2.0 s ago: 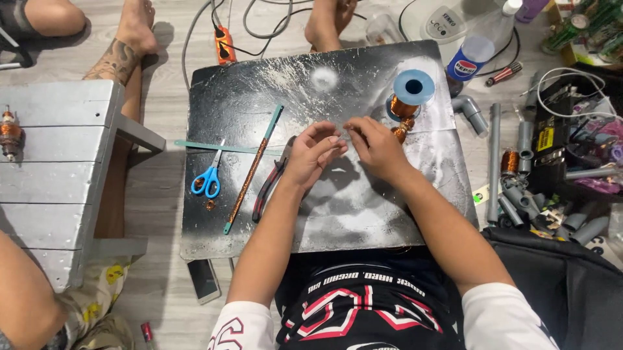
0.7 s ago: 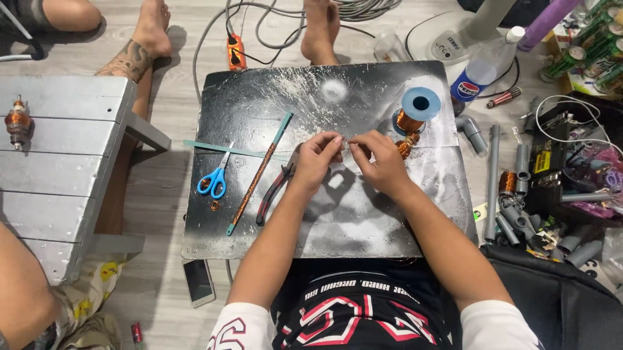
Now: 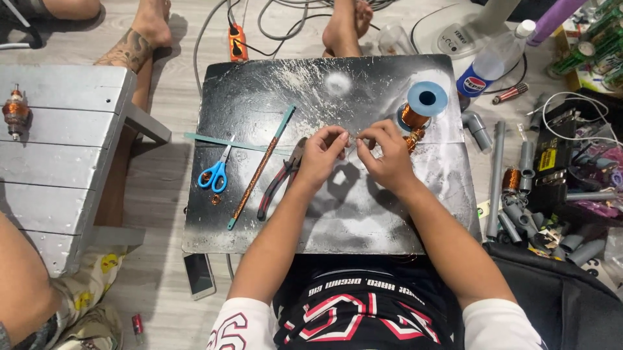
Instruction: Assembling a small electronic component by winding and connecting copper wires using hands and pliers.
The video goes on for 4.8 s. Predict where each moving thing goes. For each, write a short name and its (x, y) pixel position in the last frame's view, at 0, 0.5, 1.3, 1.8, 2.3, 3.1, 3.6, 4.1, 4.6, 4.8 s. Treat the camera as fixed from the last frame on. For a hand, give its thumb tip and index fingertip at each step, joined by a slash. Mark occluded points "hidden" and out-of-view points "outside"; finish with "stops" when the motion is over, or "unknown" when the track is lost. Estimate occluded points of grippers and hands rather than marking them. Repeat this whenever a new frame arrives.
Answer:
copper-wound motor armature: (412, 140) (412, 140) (412, 140) (412, 140) (412, 140) (412, 140) (412, 140) (412, 140) (394, 150) (393, 149)
left hand: (347, 134)/(349, 134) (351, 137)/(353, 137) (358, 145)/(361, 150) (349, 141)/(346, 144) (345, 139)/(346, 144) (344, 132)/(345, 135) (360, 143)/(355, 135) (358, 150)/(357, 138) (313, 124)/(312, 119) (298, 118)/(296, 111)
right hand: (358, 139)/(358, 137) (357, 144)/(360, 143) (365, 137)/(366, 140) (358, 145)/(361, 147) (355, 145)/(355, 138) (360, 136)/(359, 127) (358, 139)/(358, 135) (363, 135)/(359, 133) (367, 140)/(370, 132) (369, 148)/(367, 140)

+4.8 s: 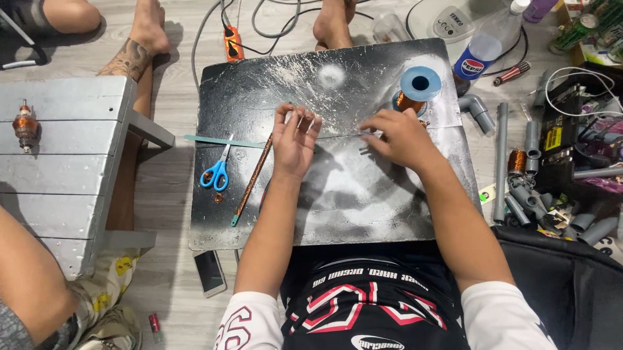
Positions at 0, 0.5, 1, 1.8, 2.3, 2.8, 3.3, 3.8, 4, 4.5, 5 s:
copper-wound motor armature: (391, 136) (389, 133) (389, 144) (399, 134) (384, 138) (392, 134) (384, 134) (388, 130) (388, 130) (386, 133) (375, 134)
thin copper wire strand: (341, 134) (356, 127) (363, 132) (339, 135) (342, 136) (359, 139) (350, 135) (330, 135) (318, 138) (307, 139) (295, 141)
left hand: (293, 112)/(290, 105) (356, 140)/(356, 124) (351, 141)/(348, 142) (302, 123)/(291, 102) (328, 130)/(322, 114) (355, 145)/(355, 141) (340, 128)/(344, 130) (253, 123)/(257, 120) (234, 127)/(242, 122) (373, 176)/(382, 150) (246, 117)/(248, 114)
right hand: (366, 137)/(363, 129) (359, 128)/(360, 126) (373, 116)/(376, 114) (358, 151)/(364, 148) (361, 150)/(365, 139) (365, 132)/(378, 147) (385, 141)/(393, 152) (424, 134)/(416, 132) (445, 165)/(426, 140) (338, 138)/(360, 109) (481, 54)/(491, 39)

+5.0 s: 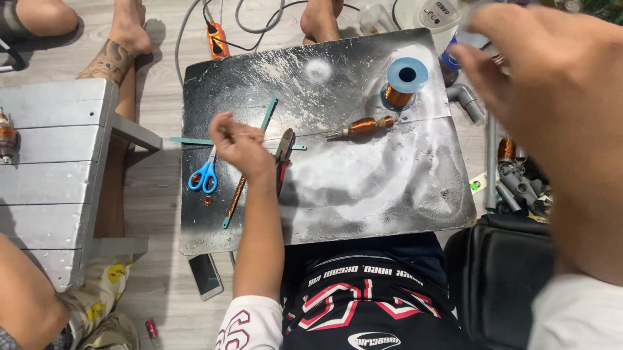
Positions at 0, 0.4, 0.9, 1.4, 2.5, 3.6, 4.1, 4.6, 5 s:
copper-wound motor armature: (363, 128) (355, 136) (359, 144) (358, 145) (358, 145) (354, 146) stops
thin copper wire strand: (282, 138) (299, 130) (308, 130) (318, 134) (314, 135) (315, 116) (314, 107) (338, 124) (331, 119)
left hand: (231, 114)/(233, 111) (266, 115)/(252, 116) (273, 114)/(266, 117) (275, 131)/(291, 117) (288, 106)/(279, 105) (245, 101)/(253, 95) (235, 102)/(236, 93) (328, 131)/(330, 129) (321, 119)/(322, 118)
right hand: (467, 44)/(476, 28) (569, 74)/(583, 57) (552, 98)/(562, 82) (467, 237)/(459, 237) (368, 199)/(361, 187) (366, 90)/(363, 97) (382, 85)/(381, 88) (357, 101)/(355, 104) (337, 116)/(344, 116)

